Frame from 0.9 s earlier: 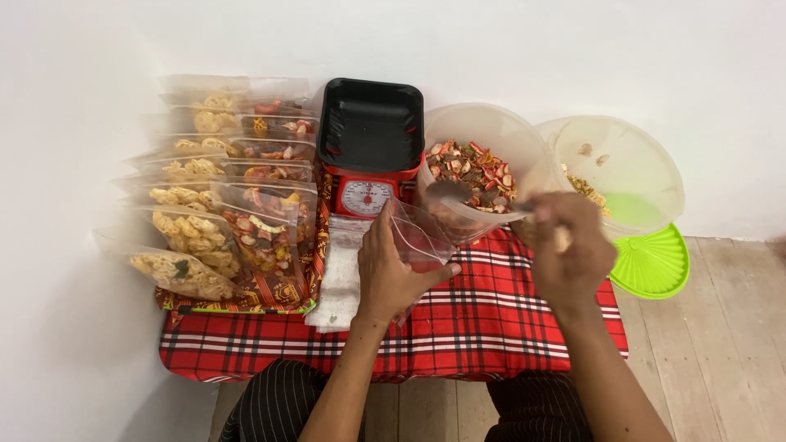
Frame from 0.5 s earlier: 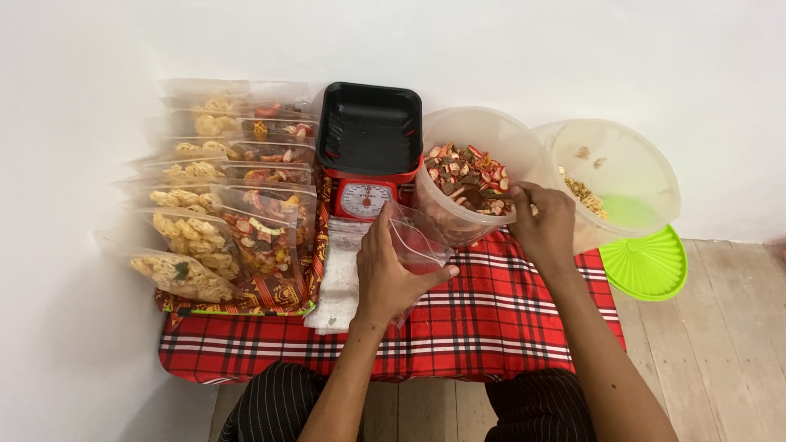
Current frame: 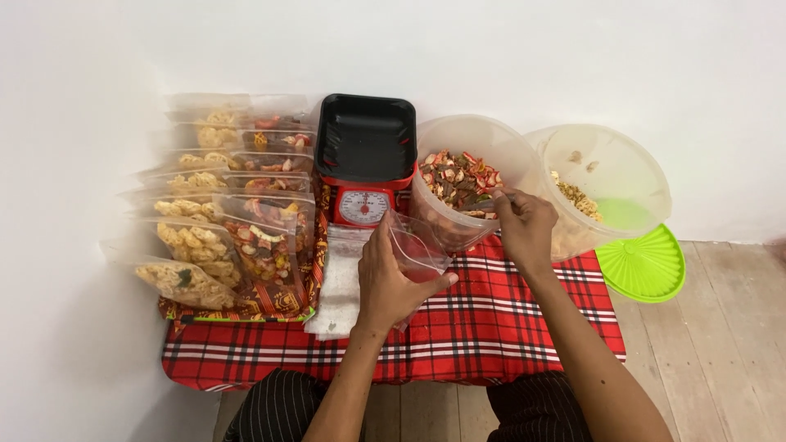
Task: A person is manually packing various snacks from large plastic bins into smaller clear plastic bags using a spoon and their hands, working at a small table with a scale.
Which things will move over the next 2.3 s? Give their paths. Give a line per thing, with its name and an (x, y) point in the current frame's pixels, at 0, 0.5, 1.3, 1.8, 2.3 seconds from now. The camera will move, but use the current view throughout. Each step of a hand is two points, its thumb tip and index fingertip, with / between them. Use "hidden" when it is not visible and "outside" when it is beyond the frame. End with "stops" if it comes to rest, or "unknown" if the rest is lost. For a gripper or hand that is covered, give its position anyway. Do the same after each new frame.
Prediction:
metal spoon: (486, 204) (489, 197) (511, 190) (476, 221) (495, 201)
spoonful of red and white snacks: hidden (441, 190) (466, 186) (423, 231) (402, 263)
right hand: (496, 193)/(487, 196) (521, 188)/(513, 177) (552, 187)/(546, 176) (504, 208)/(498, 208) (520, 211)/(517, 210)

